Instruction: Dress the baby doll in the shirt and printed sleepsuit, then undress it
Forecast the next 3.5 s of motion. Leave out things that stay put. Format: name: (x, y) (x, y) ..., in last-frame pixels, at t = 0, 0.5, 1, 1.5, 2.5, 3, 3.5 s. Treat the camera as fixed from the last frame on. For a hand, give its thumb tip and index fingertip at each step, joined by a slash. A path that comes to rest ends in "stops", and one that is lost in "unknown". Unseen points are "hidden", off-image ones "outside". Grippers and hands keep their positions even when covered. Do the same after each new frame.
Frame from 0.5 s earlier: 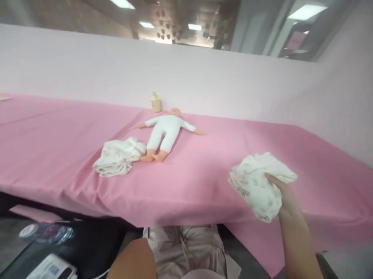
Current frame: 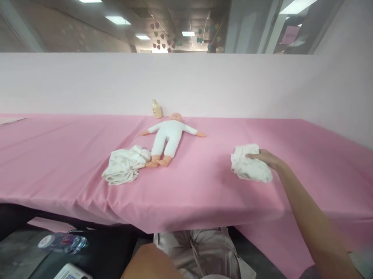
white printed baby shirt: (251, 160) (252, 161) (212, 145) (199, 153) (200, 135) (235, 179) (215, 181)
right hand: (249, 155)/(251, 157) (260, 151)/(258, 153) (215, 105)/(216, 109) (195, 131)/(195, 134) (227, 126)/(222, 118) unknown

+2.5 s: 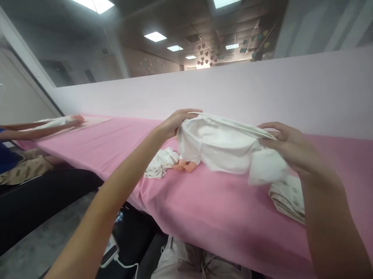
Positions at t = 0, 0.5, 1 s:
white printed baby shirt: (228, 147) (264, 212) (241, 204)
left hand: (198, 118)/(203, 115) (188, 162)/(192, 156) (193, 161)/(193, 166)

